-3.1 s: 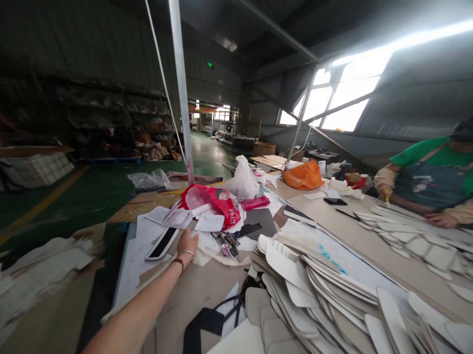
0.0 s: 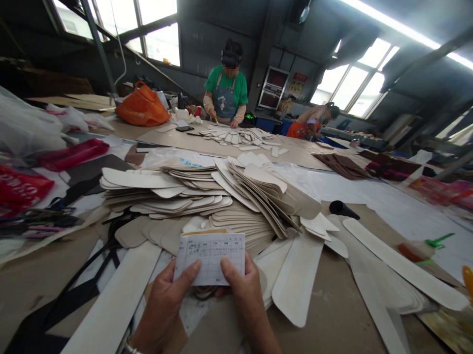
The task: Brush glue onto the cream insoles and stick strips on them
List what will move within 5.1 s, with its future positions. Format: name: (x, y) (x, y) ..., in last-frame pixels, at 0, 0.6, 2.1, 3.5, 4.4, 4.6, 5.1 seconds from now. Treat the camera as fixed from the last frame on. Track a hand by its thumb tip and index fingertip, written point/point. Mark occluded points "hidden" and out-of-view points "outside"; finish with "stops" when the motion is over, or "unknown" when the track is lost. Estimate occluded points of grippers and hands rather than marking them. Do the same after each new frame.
small white paper notepad: (211, 259) (212, 259) (214, 261) (213, 259) (104, 232) (1, 247) outside
left hand: (200, 260)/(200, 253) (203, 262)/(201, 257) (205, 264)/(202, 259) (204, 266)/(201, 259) (87, 246)/(95, 240) outside outside
right hand: (223, 257)/(225, 253) (215, 261)/(226, 253) (230, 252)/(228, 254) (214, 263)/(226, 255) unknown

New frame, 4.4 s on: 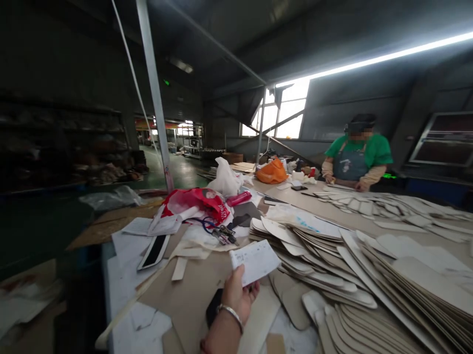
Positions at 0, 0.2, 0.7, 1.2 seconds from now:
small white paper notepad: (255, 262) (221, 243) (192, 230) (192, 230)
left hand: (244, 265)/(247, 263) (213, 240)/(216, 243) (190, 275)/(191, 270) outside

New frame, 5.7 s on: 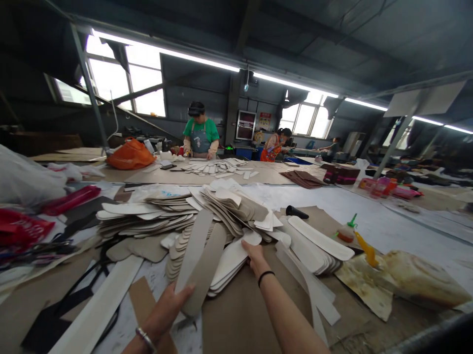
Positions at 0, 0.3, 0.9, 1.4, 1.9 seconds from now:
pair of grey-beige insole strips: (199, 259) (203, 259) (207, 285) stops
stack of cream insoles: (234, 260) (237, 259) (267, 311) (243, 331) (259, 334)
right hand: (245, 238)/(245, 240) (246, 238)/(246, 239) (270, 266)/(263, 269) (267, 278)/(253, 268) (262, 292)/(261, 266)

